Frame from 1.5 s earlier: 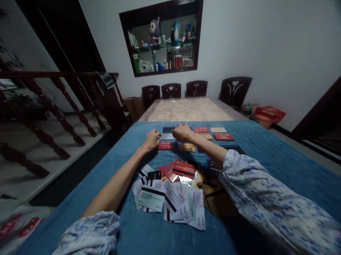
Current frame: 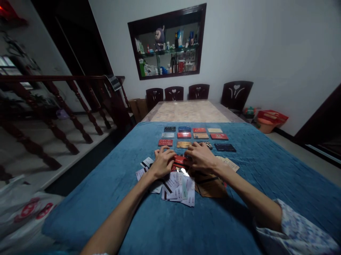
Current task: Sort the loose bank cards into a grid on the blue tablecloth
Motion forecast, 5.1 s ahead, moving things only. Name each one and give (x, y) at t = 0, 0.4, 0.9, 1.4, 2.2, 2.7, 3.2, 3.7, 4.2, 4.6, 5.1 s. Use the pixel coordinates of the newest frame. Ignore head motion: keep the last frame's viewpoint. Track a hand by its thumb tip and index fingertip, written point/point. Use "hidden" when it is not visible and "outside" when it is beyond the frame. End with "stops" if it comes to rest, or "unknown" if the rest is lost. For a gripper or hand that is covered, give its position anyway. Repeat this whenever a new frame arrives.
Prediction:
red bank card: (181, 161) (180, 161) (180, 162) (178, 160) (178, 156) (177, 156) (177, 156) (177, 156) (175, 156) (175, 155) (169, 150)
left hand: (172, 161)/(178, 158) (172, 165)/(178, 159) (173, 168)/(178, 160) (170, 161)/(176, 161) (167, 160)/(175, 153) (168, 161)/(175, 151) (167, 160)/(174, 150) (169, 163)/(173, 149) (168, 162)/(172, 150) (167, 161)/(172, 150) (161, 155)/(168, 147)
right hand: (185, 161)/(188, 158) (186, 168)/(188, 162) (186, 169)/(187, 163) (187, 163)/(187, 164) (188, 157)/(182, 152) (188, 158)/(182, 151) (187, 160)/(180, 151) (185, 160)/(181, 151) (184, 161)/(180, 151) (181, 162)/(181, 152) (177, 156)/(176, 148)

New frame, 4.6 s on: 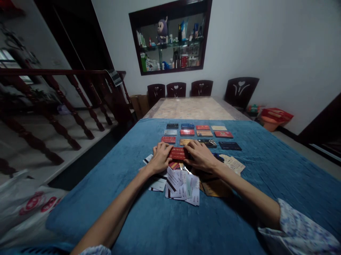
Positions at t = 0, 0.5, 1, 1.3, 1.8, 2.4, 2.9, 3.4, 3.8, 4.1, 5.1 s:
red bank card: (178, 153) (172, 147) (169, 141) stops
left hand: (169, 159)/(175, 148) (164, 152)/(170, 144) (162, 145)/(167, 139) (161, 143)/(167, 137) (162, 143)/(167, 138) (162, 143)/(166, 140) (163, 143)/(166, 139) (162, 144)/(166, 138) (160, 143)/(164, 140) (156, 149)/(160, 148) (148, 179)/(151, 173)
right hand: (185, 160)/(184, 150) (180, 153)/(179, 145) (176, 146)/(176, 140) (175, 143)/(175, 139) (174, 143)/(175, 140) (174, 142)/(172, 141) (175, 143)/(172, 142) (174, 142)/(171, 139) (174, 144)/(171, 141) (174, 149)/(171, 150) (164, 184)/(163, 174)

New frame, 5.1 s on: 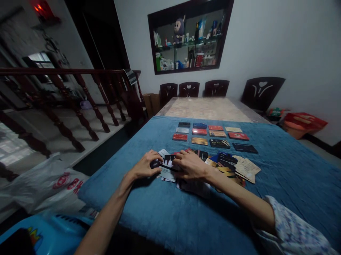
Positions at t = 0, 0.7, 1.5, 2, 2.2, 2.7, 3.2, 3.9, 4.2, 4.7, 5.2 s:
pale green bank card: (167, 171) (166, 172) (170, 162) (171, 159) (172, 157) stops
left hand: (160, 169)/(163, 164) (160, 177)/(166, 167) (163, 165)/(167, 165) (164, 160)/(168, 160) (164, 159)/(168, 160) (162, 158)/(167, 158) (163, 160)/(167, 160) (163, 159)/(166, 156) (164, 157)/(167, 154) (165, 159)/(171, 152) (165, 159)/(171, 152)
right hand: (175, 176)/(175, 167) (174, 183)/(174, 170) (177, 166)/(180, 169) (183, 162)/(182, 163) (182, 162)/(182, 162) (180, 158)/(181, 160) (179, 160)/(178, 161) (179, 151)/(177, 151) (179, 155)/(176, 154) (180, 155)/(176, 154) (181, 159)/(176, 150)

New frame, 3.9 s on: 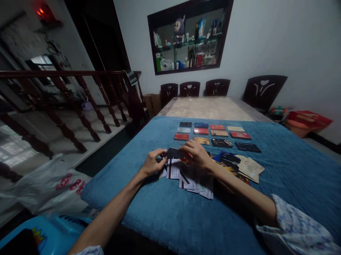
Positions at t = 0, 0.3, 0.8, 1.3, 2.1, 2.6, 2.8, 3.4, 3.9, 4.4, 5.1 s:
pale green bank card: (175, 153) (176, 156) (174, 157) (175, 155) (177, 154) (178, 149) (179, 147) (182, 135) (183, 129) stops
left hand: (165, 159)/(168, 156) (166, 157)/(169, 154) (167, 159)/(172, 152) (167, 159)/(173, 152) (169, 161)/(173, 148) (170, 157)/(175, 146) (171, 154)/(176, 144) (176, 142)/(180, 135) (178, 135)/(181, 129) (178, 130)/(180, 128) (177, 132)/(180, 131)
right hand: (181, 151)/(179, 151) (181, 154)/(178, 154) (182, 155)/(178, 154) (183, 159)/(178, 149) (184, 158)/(179, 147) (183, 158)/(183, 146) (185, 156)/(184, 146) (190, 143)/(189, 138) (190, 134)/(189, 132) stops

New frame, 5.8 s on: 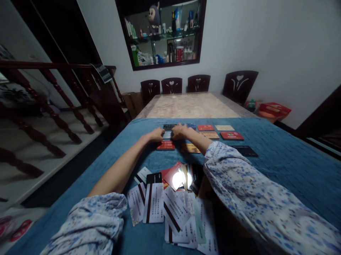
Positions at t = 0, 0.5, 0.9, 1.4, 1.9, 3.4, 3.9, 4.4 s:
lavender-white bank card: (153, 203) (153, 203) (153, 203) (153, 203) (153, 203) (153, 203) (153, 189) (154, 186)
left hand: (159, 139)/(164, 137) (158, 137)/(163, 134) (162, 135)/(165, 136) (170, 141)/(173, 142) (173, 149)/(177, 150) (146, 180)/(150, 184) (155, 193)/(155, 187) (149, 194)/(155, 183)
right hand: (175, 138)/(172, 135) (174, 137)/(174, 134) (179, 134)/(177, 135) (187, 140)/(184, 141) (191, 149)/(190, 150) (167, 195)/(152, 195) (163, 189)/(159, 180) (164, 187)/(157, 177)

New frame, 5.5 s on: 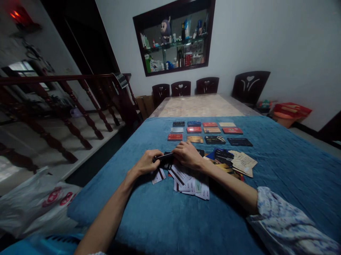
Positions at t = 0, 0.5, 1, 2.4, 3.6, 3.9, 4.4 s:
lavender-white bank card: (165, 156) (167, 155) (167, 153) (169, 153) (169, 150) (170, 150) (172, 150)
left hand: (158, 161)/(164, 160) (159, 159)/(165, 157) (162, 155)/(164, 157) (165, 158)/(169, 151) (163, 158)/(166, 145) (163, 156)/(166, 145) (165, 156)/(169, 146)
right hand: (174, 154)/(174, 156) (177, 155)/(174, 154) (176, 156)/(173, 157) (177, 152)/(173, 149) (179, 154)/(174, 145) (179, 154)/(175, 145) (181, 156)/(177, 146)

